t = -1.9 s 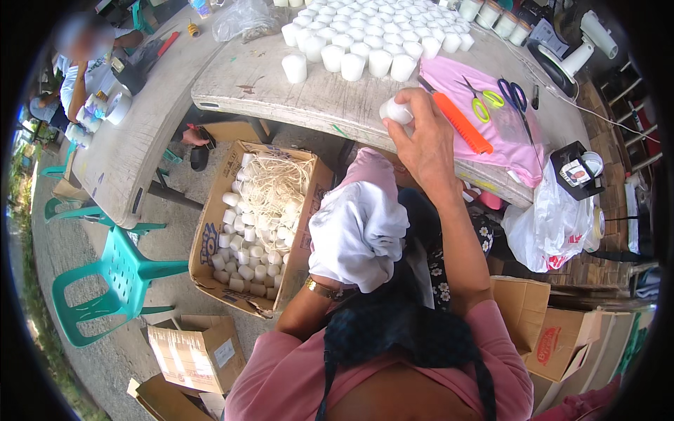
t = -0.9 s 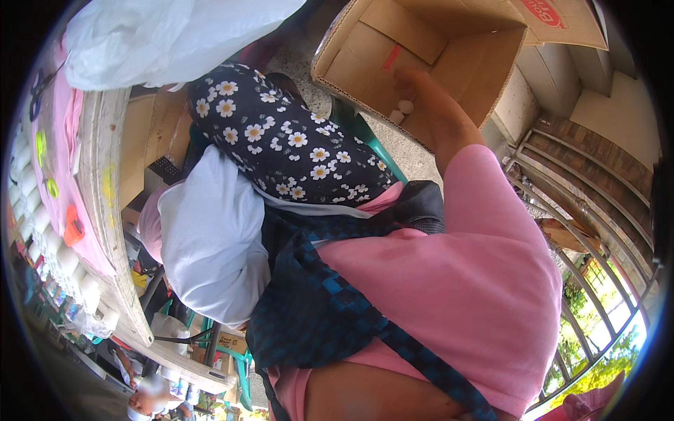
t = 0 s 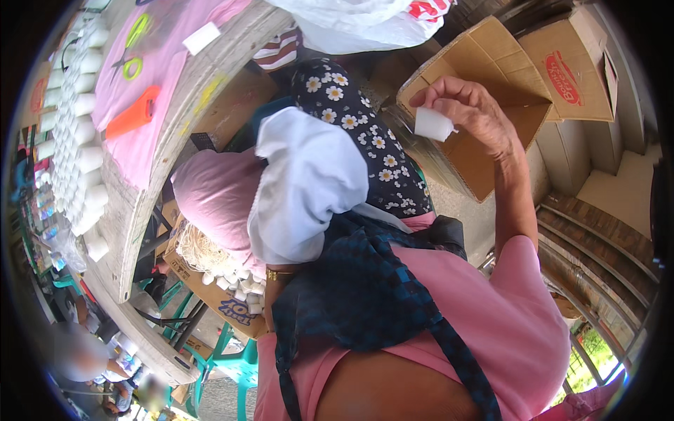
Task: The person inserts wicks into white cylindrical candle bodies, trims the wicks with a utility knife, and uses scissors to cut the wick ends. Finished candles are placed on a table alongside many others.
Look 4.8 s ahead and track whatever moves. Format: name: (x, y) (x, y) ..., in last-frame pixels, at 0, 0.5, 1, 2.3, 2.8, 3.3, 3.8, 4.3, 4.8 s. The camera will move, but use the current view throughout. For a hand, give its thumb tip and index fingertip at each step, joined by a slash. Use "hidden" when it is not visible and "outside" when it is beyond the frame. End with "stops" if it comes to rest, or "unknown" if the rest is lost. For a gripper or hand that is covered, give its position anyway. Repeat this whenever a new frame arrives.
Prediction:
white cylindrical candle: (433, 124) (258, 176) hidden (178, 241) (91, 189) stops
white cloth: (305, 181) (253, 218) (231, 245) (227, 246) (254, 213) (248, 222) (233, 212) (257, 211) (275, 199)
left hand: (323, 177)/(311, 156) (267, 217)/(247, 207) (243, 213)/(214, 203) (224, 214)/(194, 203) (248, 198)/(227, 194) (258, 212)/(225, 195) (273, 201)/(245, 183) (293, 209)/(268, 190) (296, 190)/(271, 165)
right hand: (436, 105)/(428, 106) (295, 215)/(274, 175) (230, 232)/(216, 220) (200, 232)/(172, 230) (114, 167)/(94, 169) (458, 86)/(458, 85) (422, 148)/(425, 146) (429, 78)/(430, 76) (397, 89)/(388, 77)

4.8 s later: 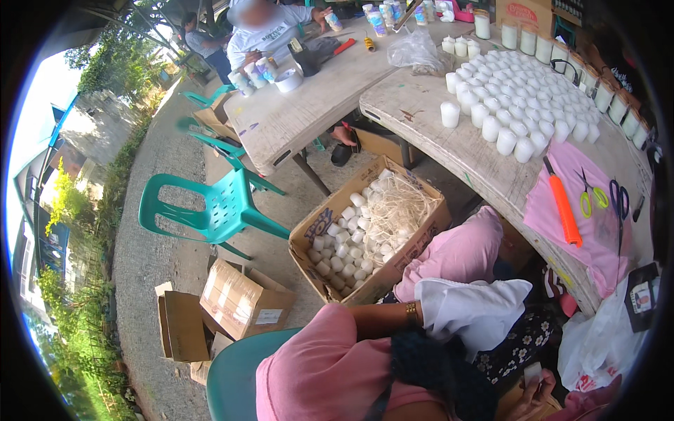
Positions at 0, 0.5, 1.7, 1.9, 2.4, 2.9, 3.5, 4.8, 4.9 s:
white cylindrical candle: (533, 375) (503, 258) (503, 262) (504, 265) (503, 265) (501, 269) (507, 267) hidden hidden
white cloth: (474, 307) (449, 271) (455, 266) (455, 268) (456, 267) (457, 268) (457, 268) (450, 266) (449, 268)
left hand: (485, 327)/(498, 304) (457, 313)/(467, 287) (455, 290)/(461, 265) (456, 293)/(462, 267) (457, 290)/(463, 266) (459, 286)/(466, 262) (467, 279)/(473, 255) (482, 268)/(486, 241) (480, 270)/(483, 243)
right hand: (540, 374)/(544, 367) (503, 273)/(512, 248) (502, 270)/(512, 249) (504, 269)/(514, 251) (502, 266)/(512, 248) (505, 267)/(513, 251) (504, 265)/(509, 247) (473, 266)/(487, 262) (485, 262)/(490, 260)

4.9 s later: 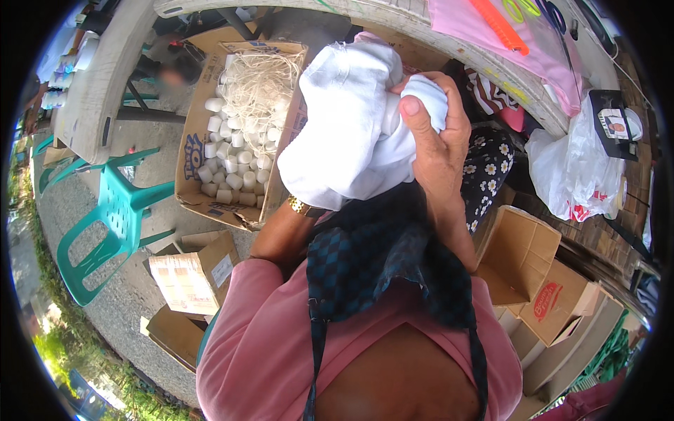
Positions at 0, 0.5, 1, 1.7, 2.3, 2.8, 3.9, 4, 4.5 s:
white cylindrical candle: hidden (366, 92) (424, 45) outside stops
white cloth: (350, 126) (342, 132) (345, 133) (422, 112) (328, 126) (357, 135) stops
left hand: (401, 109)/(388, 71) (392, 92)/(380, 63) (375, 112)/(363, 81) (493, 98)/(502, 79) (260, 116)/(263, 111) (282, 137)/(277, 136) (234, 166)/(233, 165) (244, 166)/(240, 167) (243, 159)/(237, 157)
right hand: (405, 96)/(408, 90) (407, 128)/(419, 120) (413, 59)/(437, 33) (497, 51)/(486, 47) (357, 135)/(354, 106) (347, 147)/(344, 133) (349, 146)/(342, 131) (351, 146)/(343, 131) (350, 149)/(346, 136)

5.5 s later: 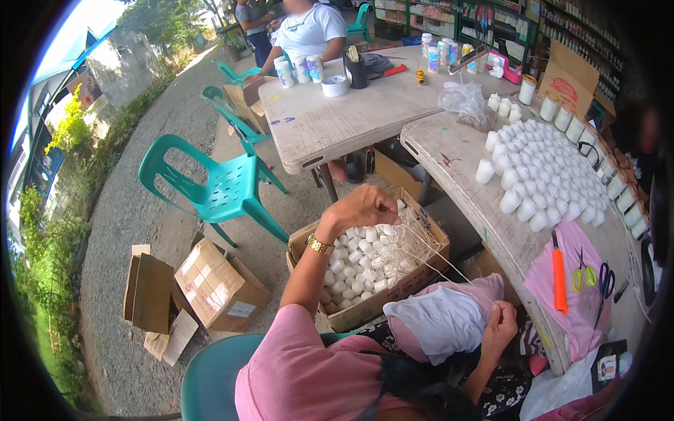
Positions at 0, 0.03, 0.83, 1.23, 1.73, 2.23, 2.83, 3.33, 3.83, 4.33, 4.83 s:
tangled bundle of wick string: (403, 244) (403, 243) (397, 264) (401, 247) (401, 234) (391, 239) (435, 245) (417, 265) (419, 252) (385, 253) (372, 274)
left hand: (403, 227)/(394, 224) (407, 228)/(400, 224) (447, 265)/(442, 264) (424, 229)/(419, 228) (461, 284)/(454, 277) (416, 226)/(411, 223) (431, 280)/(427, 280) (438, 258)/(435, 251) (422, 265)/(414, 249) (298, 181)/(301, 197) (374, 247)/(399, 237)
right hand: (495, 307)/(496, 303) (493, 305)/(497, 299) (496, 313)/(490, 316) (520, 326)/(512, 328) (459, 296)/(459, 285) (520, 320)/(525, 311) (489, 303)/(482, 297) (515, 300)/(513, 289) (527, 303)/(525, 296) (565, 381)/(568, 383) (561, 381)/(560, 372)

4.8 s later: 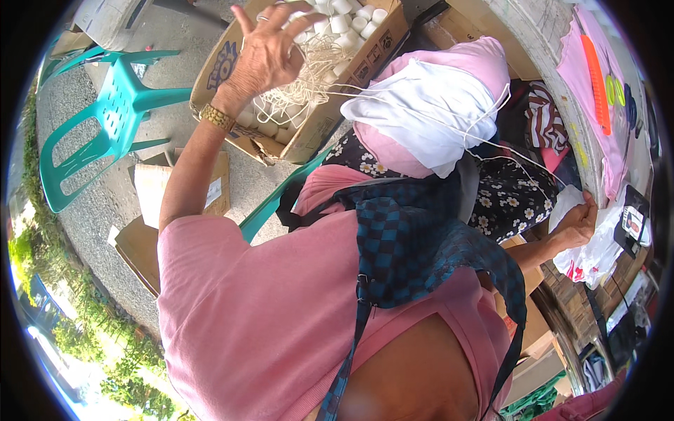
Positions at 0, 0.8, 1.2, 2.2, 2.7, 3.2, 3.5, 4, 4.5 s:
tangled bundle of wick string: (300, 82) (303, 74) (304, 72) (350, 21) (383, 39) (299, 38) (259, 52) (263, 38) (263, 38)
left hand: (284, 46)/(314, 15) (380, 68)/(379, 61) (310, 42)/(300, 42) (347, 34)/(350, 24) (358, 45)/(376, 14) (260, 23)/(262, 7) (278, 82)/(290, 63) (276, 287)/(320, 370) (302, 217)/(332, 332)
right hand: (588, 207)/(586, 194) (448, 97)/(453, 65) (612, 178)/(622, 177) (406, 67)/(382, 78) (522, 100)/(501, 101) (595, 183)/(588, 183) (518, 201)/(509, 204) (471, 165)/(480, 132) (470, 167)/(479, 145)

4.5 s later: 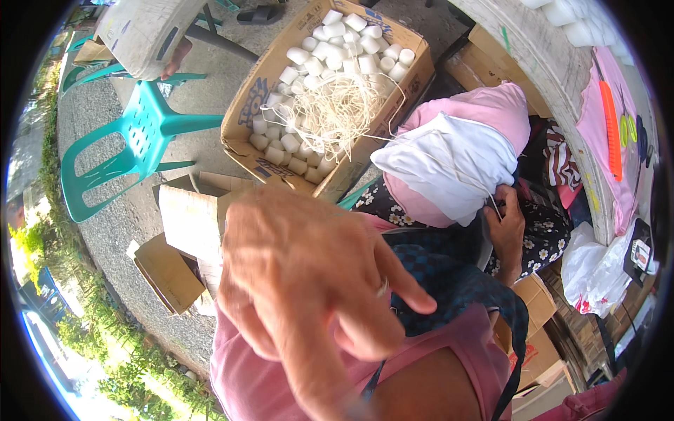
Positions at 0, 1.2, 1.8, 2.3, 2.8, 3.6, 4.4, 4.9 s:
tangled bundle of wick string: (335, 112) hidden (207, 66) (267, 124) (315, 130) stops
short piece of wick: hidden hidden hidden hidden hidden hidden (418, 6) (540, 107)
right hand: (490, 211)/(500, 190) (497, 209)/(511, 179) (610, 231)/(605, 204) (321, 182)/(301, 174) (492, 165)/(503, 136) (550, 186)/(552, 177) (436, 48)/(439, 21) (558, 129)/(568, 117)

